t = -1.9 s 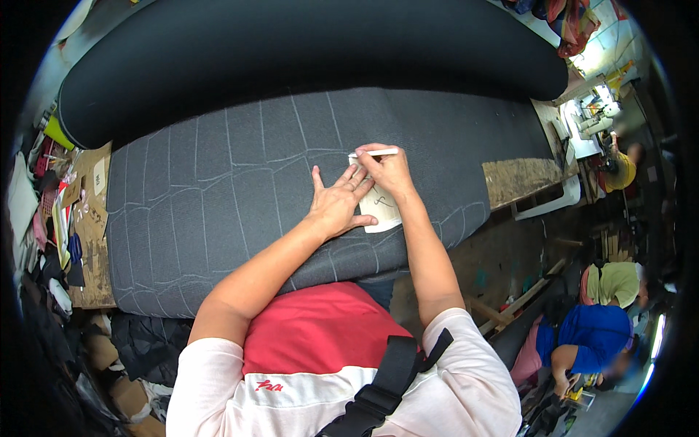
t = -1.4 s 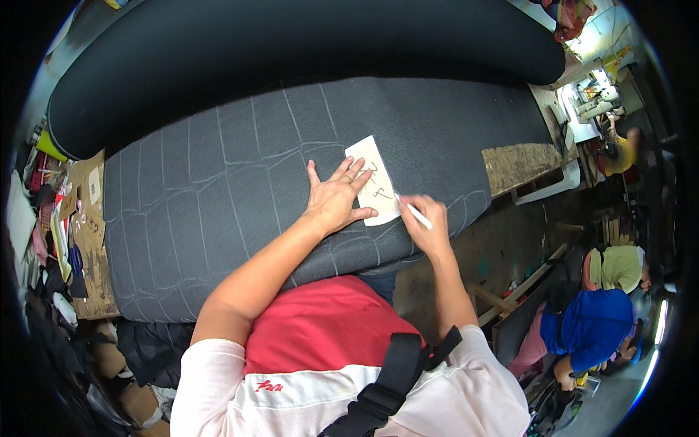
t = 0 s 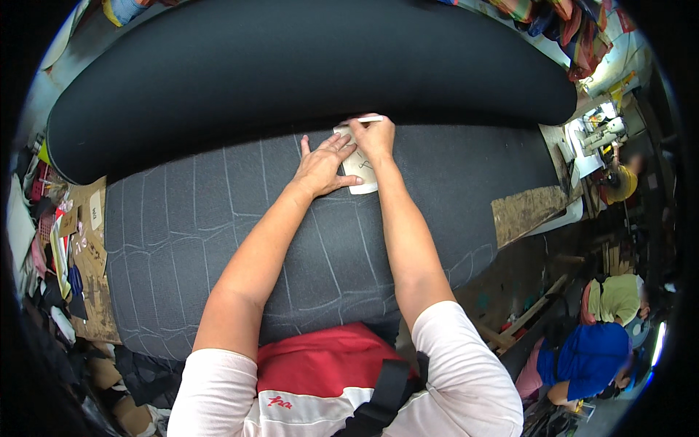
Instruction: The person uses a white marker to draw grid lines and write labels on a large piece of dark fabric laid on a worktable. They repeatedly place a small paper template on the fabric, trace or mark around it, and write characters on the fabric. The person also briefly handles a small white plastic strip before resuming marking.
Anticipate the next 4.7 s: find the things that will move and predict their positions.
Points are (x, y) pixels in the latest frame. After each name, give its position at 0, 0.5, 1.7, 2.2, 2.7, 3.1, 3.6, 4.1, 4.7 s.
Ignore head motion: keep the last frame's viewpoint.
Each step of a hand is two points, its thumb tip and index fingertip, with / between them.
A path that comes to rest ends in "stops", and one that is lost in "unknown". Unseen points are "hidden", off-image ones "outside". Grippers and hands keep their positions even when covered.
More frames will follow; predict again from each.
white marker pen: (363, 120) (401, 171) (459, 233) (440, 239) (415, 188) (440, 183) (438, 277) (462, 232) (386, 122)
small paper template: (357, 163) (362, 156) (425, 231) (418, 233) (419, 237) (420, 232) (419, 233) (408, 180) (393, 155)
left hand: (360, 185)/(353, 146) (360, 183)/(352, 145) (409, 251)/(407, 226) (407, 265)/(403, 221) (407, 250)/(405, 223) (407, 251)/(405, 223) (406, 251)/(405, 223) (394, 197)/(390, 171) (383, 173)/(383, 149)
right hand: (354, 119)/(357, 119) (390, 168)/(391, 166) (437, 234)/(444, 219) (427, 239)/(429, 230) (402, 186)/(400, 187) (430, 180)/(427, 184) (426, 272)/(426, 272) (450, 224)/(450, 223) (374, 120)/(376, 120)

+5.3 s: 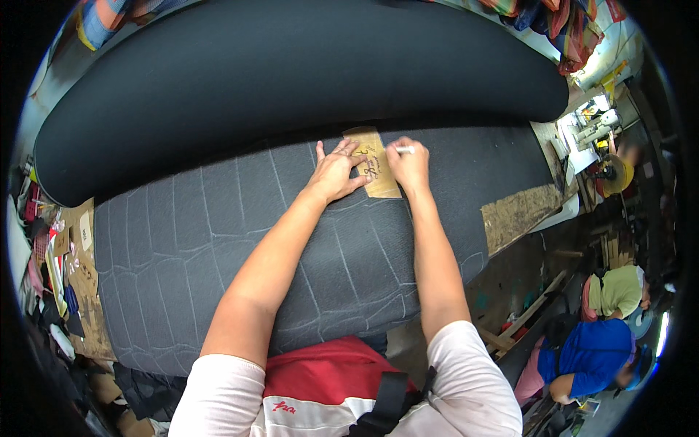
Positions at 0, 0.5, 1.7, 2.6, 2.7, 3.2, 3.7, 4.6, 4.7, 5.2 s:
white marker pen: (402, 150) (395, 196) (402, 192) (410, 192) (410, 192) (410, 192) (410, 191) (419, 190) (418, 187) (437, 198)
small paper template: (372, 164) (367, 165) (326, 219) stops
left hand: (368, 182)/(363, 159) (367, 179)/(364, 156) (130, 258)/(116, 245) (186, 246)/(170, 224) (186, 246)/(170, 225) (183, 245)/(171, 225) (182, 245)/(170, 225) (183, 245)/(170, 227) (183, 245)/(170, 227) (173, 248)/(162, 230)
right hand: (392, 146)/(393, 147) (383, 194)/(382, 193) (384, 188)/(395, 179) (389, 187)/(402, 181) (389, 187)/(403, 181) (389, 186)/(404, 179) (389, 186)/(404, 179) (396, 184)/(414, 174) (395, 185)/(417, 172) (427, 189)/(429, 181)

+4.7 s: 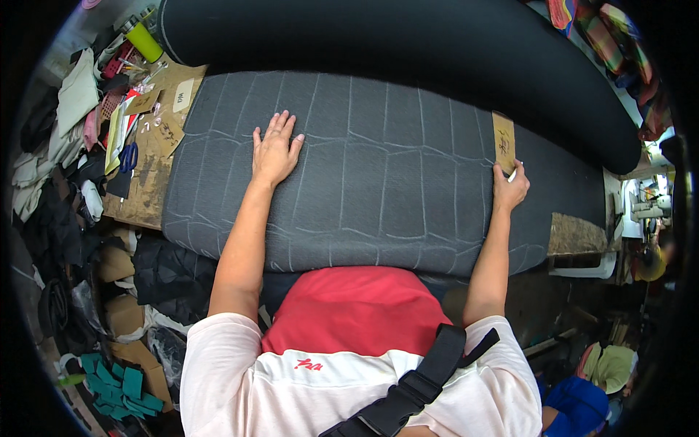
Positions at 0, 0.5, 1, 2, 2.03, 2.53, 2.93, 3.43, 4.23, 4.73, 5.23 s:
white marker pen: (513, 174) (524, 189) (520, 194) (522, 155) (522, 153) (521, 158) (510, 185) (503, 251) (562, 262) (538, 198) (533, 205)
large dark fabric sheet: (365, 173) (365, 173) (366, 163) (352, 120) (352, 119) (370, 123) (367, 130) (368, 169) stops
left hand: (300, 137)/(291, 117) (289, 135)/(283, 116) (276, 163)/(250, 131) (201, 151)/(190, 129) (195, 152)/(183, 131) unknown
right hand: (497, 165)/(515, 162) (520, 178)/(522, 174) (504, 188)/(524, 177) unknown

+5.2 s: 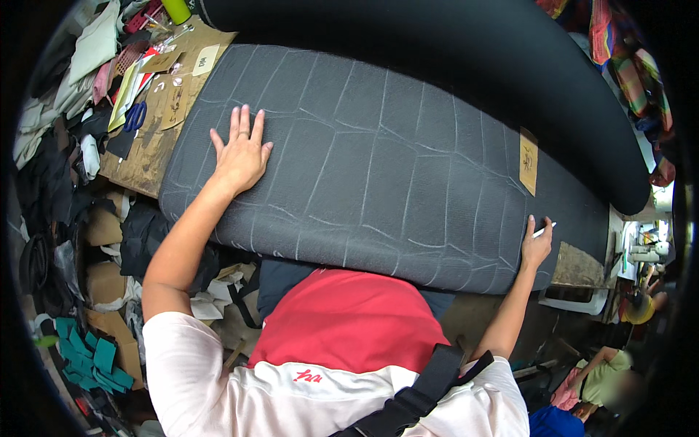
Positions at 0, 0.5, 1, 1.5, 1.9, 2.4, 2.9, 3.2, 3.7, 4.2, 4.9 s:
white marker pen: (543, 231) (543, 231) (541, 231) (539, 231) (539, 234) (544, 223) (535, 168) (541, 187) (542, 240) (536, 258) (543, 206)
small paper template: (529, 162) (529, 162) (529, 162) (529, 162) (529, 162) (529, 162) (527, 157) (537, 176) (532, 225) (530, 243) (526, 234)
right hand: (533, 217)/(548, 218) (532, 218)/(547, 219) (530, 219)/(545, 219) (528, 219)/(543, 218) (527, 223)/(543, 219) (540, 209)/(547, 208) (515, 166)/(537, 162) (526, 184)/(542, 182) (527, 237)/(538, 229) (520, 254)/(532, 244) (533, 199)/(531, 199)

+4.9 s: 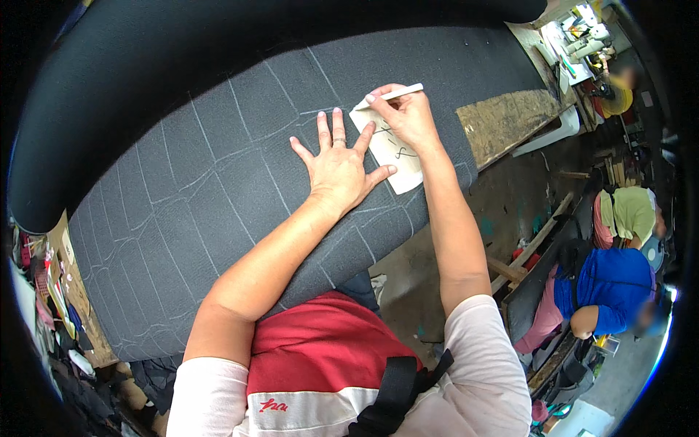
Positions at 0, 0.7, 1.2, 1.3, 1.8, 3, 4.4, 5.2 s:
white marker pen: (391, 95) (436, 141) (400, 215) (436, 180) (376, 37) (404, 88) (471, 149) (436, 96)
small paper template: (388, 147) (390, 142) (390, 141) (376, 111) (344, 68) (345, 67) (431, 118) (416, 122)
left hand: (394, 173)/(369, 125) (392, 170)/(368, 124) (386, 166)/(366, 116) (370, 132)/(351, 86) (340, 94)/(327, 55) (346, 93)/(327, 57) (430, 169)/(439, 141) (423, 157)/(415, 126)
right hand: (369, 99)/(370, 100) (420, 133)/(423, 134) (382, 206)/(383, 203) (407, 174)/(408, 171) (354, 39)/(355, 38) (390, 80)/(391, 83) (447, 150)/(450, 127) (416, 91)/(416, 91)

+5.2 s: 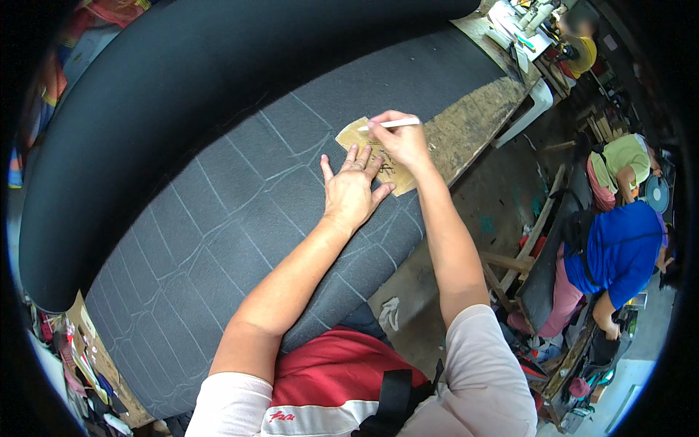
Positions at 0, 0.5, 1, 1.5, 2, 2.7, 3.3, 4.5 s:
white marker pen: (390, 125) (388, 109) (426, 190) (450, 178) (336, 73) (316, 69) (357, 79) (400, 142)
small paper template: (376, 156) (377, 156) (378, 156) (328, 99) (324, 98) (325, 102) hidden (137, 267)
left hand: (392, 187)/(378, 159) (391, 188)/(378, 161) (389, 187)/(378, 159) (338, 125)/(327, 103) (328, 119)/(319, 98) (326, 119)/(317, 96) unknown
right hand: (369, 126)/(370, 125) (377, 112)/(378, 114) (413, 191)/(414, 193) (430, 166)/(430, 162) (319, 77)/(319, 76) (300, 77)/(309, 76) (345, 85)/(347, 84) (384, 138)/(383, 136)

